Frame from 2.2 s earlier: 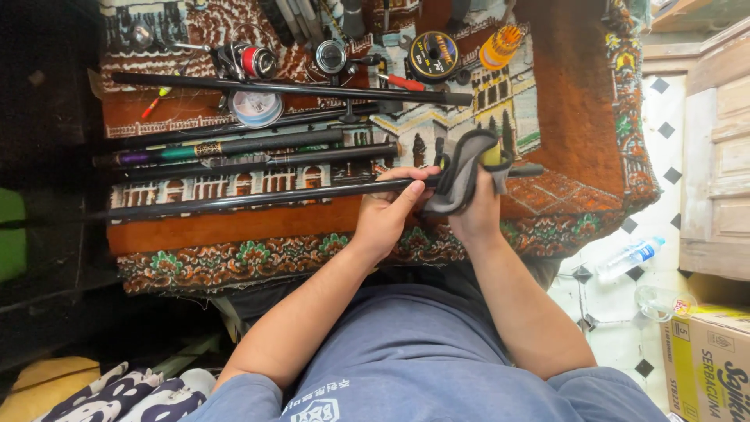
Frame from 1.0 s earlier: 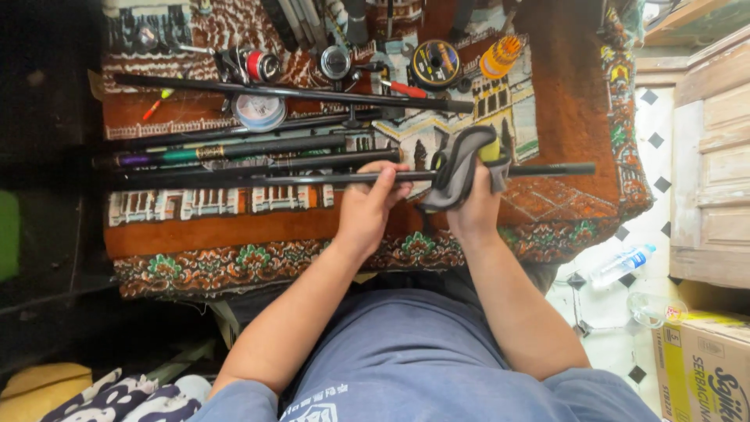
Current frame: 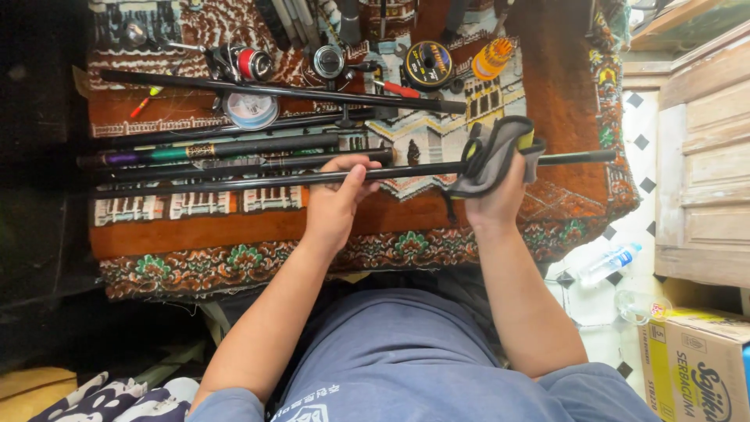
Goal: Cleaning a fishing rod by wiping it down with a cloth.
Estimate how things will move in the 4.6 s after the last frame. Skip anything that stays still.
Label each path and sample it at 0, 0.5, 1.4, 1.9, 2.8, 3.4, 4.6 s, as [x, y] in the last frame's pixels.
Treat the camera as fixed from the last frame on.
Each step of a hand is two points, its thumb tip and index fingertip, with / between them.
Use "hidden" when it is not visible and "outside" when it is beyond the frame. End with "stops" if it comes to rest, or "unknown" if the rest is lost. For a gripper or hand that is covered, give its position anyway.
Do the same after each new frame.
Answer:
black telescopic fishing rod: [357, 175] [366, 191] [435, 180] [420, 179] [465, 172] [479, 175] [440, 183]
grey and yellow cloth: [497, 156] [488, 166] [455, 173] [472, 162] [456, 166] [423, 175] [413, 181]
left hand: [360, 168]/[367, 160] [399, 182]/[402, 177] [381, 176]/[388, 170] [378, 182]/[386, 177] [388, 188]/[393, 170] [391, 188]/[387, 180] [394, 194]/[378, 164]
right hand: [509, 141]/[500, 143] [493, 144]/[487, 138] [458, 162]/[460, 151] [477, 147]/[479, 128] [465, 154]/[468, 135] [415, 173]/[424, 160] [409, 170]/[413, 158]

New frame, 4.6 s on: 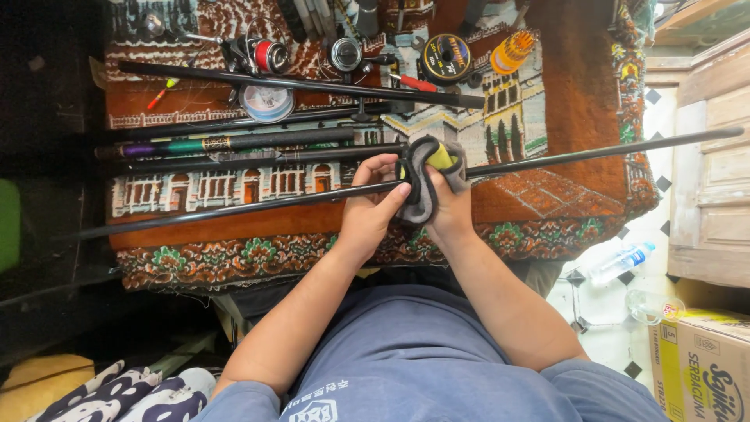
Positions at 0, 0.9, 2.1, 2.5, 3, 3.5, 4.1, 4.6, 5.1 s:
black telescopic fishing rod: [457, 176] [482, 172] [526, 170] [555, 167] [572, 166] [573, 176] [571, 94] [537, 158] [535, 151]
grey and yellow cloth: [429, 173] [437, 168] [443, 163] [439, 163] [431, 167] [402, 173] [378, 174] [371, 180] [384, 182]
left hand: [410, 186]/[395, 156] [400, 179]/[402, 163] [377, 177]/[384, 170] [380, 171]/[390, 163] [390, 177]/[388, 164] [396, 177]/[380, 146] [347, 166]/[362, 165] [342, 161]/[356, 160] [394, 199]/[373, 154]
right hand: [425, 162]/[430, 150] [426, 159]/[441, 143] [434, 155]/[445, 141] [429, 154]/[440, 140] [419, 162]/[431, 148] [394, 178]/[400, 164] [370, 194]/[394, 195] [403, 189]/[411, 167] [430, 159]/[434, 139]

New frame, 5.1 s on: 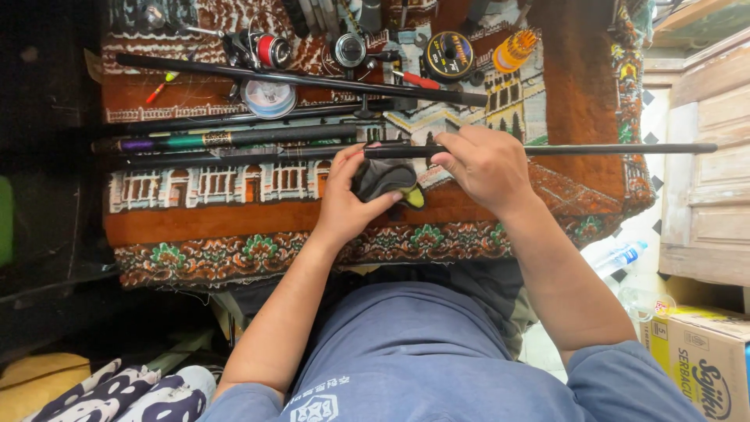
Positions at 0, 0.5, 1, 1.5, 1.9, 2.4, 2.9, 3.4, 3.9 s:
black telescopic fishing rod: [539, 150] [522, 156] [529, 159] [536, 161] [543, 156] [547, 157] [556, 154] [582, 158] [583, 162]
grey and yellow cloth: [387, 181] [391, 193] [389, 203] [386, 197] [391, 195] [389, 193] [394, 165] [417, 177] [382, 193]
left hand: [397, 198]/[376, 151] [363, 163]/[360, 160] [371, 165]/[369, 160] [349, 158]/[355, 159] [387, 184]/[359, 143] [382, 187]/[359, 169] [403, 210]/[396, 197] [404, 168]/[422, 146] [384, 199]/[361, 178]
right hand: [434, 157]/[438, 137] [416, 166]/[421, 149] [372, 172]/[369, 160] [387, 165]/[394, 162] [399, 152]/[402, 150] [403, 160]/[405, 158] [430, 141]/[433, 144] [426, 146]/[430, 147] [397, 177]/[402, 179]

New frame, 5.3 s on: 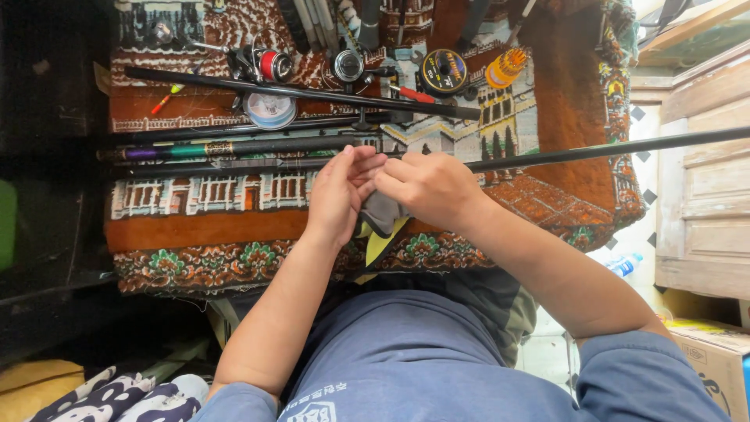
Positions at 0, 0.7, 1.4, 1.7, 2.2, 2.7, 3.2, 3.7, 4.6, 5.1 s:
black telescopic fishing rod: [568, 154] [559, 140] [554, 138] [557, 155] [556, 175] [546, 184] [548, 187] [546, 198] [538, 174] [538, 174]
grey and yellow cloth: [383, 217] [376, 226] [376, 224] [376, 216] [381, 206] [374, 175] [376, 176] [375, 177] [350, 174] [357, 176]
left hand: [349, 149]/[372, 151] [353, 160]/[370, 163] [349, 159]/[366, 165] [343, 162]/[358, 156] [385, 203]/[367, 186] [357, 167]/[357, 165] [369, 188]/[361, 171] [351, 169]/[360, 165] [322, 169]/[324, 168] [333, 163]/[334, 168]
right hand: [391, 174]/[384, 175] [378, 179]/[367, 170] [370, 179]/[369, 176] [392, 168]/[387, 169] [395, 163]/[388, 161] [390, 163]/[383, 156] [386, 173]/[380, 167] [382, 166]/[377, 160] [377, 176]/[390, 175] [377, 183]/[386, 180]

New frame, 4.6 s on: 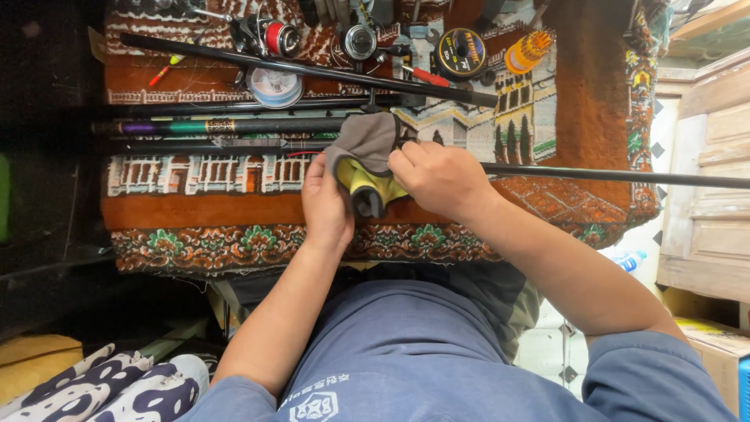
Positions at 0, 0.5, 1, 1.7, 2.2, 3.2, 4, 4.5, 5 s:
black telescopic fishing rod: [562, 172] [562, 172] [559, 173] [557, 178] [548, 183] [556, 183] [556, 178] [550, 180] [546, 183]
grey and yellow cloth: [364, 162] [371, 164] [371, 170] [372, 169] [380, 172] [383, 170] [385, 171] [372, 167] [380, 170]
left hand: [335, 155]/[338, 154] [347, 149]/[348, 155] [350, 153]/[350, 164] [350, 156]/[351, 164] [367, 161]/[366, 163] [364, 156]/[365, 161] [371, 160]/[370, 162] [353, 155]/[353, 158] [359, 155]/[359, 159]
right hand: [393, 166]/[407, 165] [393, 172]/[402, 170] [393, 172]/[403, 168] [407, 166]/[411, 161] [400, 167]/[394, 162] [402, 166]/[397, 165] [397, 166]/[390, 163] [401, 163]/[390, 160] [395, 168]/[384, 164]

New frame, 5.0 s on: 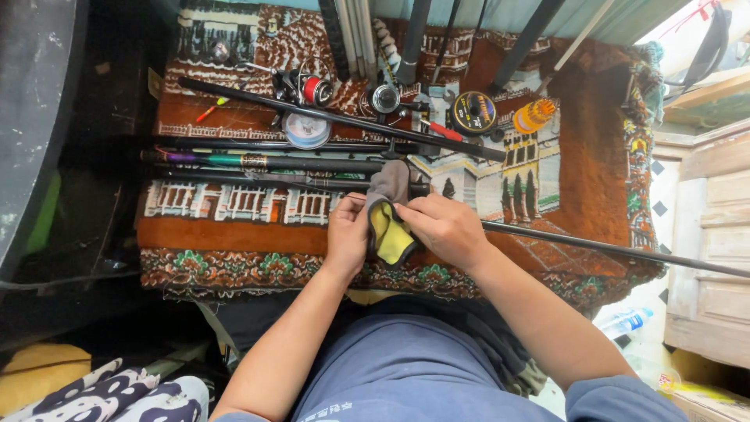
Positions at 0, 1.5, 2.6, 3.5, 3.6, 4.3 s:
grey and yellow cloth: [390, 212] [382, 211] [388, 213] [386, 208] [371, 208] [365, 206]
left hand: [371, 197]/[371, 200] [360, 195]/[362, 202] [372, 197]/[371, 206] [367, 199]/[367, 205] [361, 198]/[358, 203] [342, 193]/[341, 199]

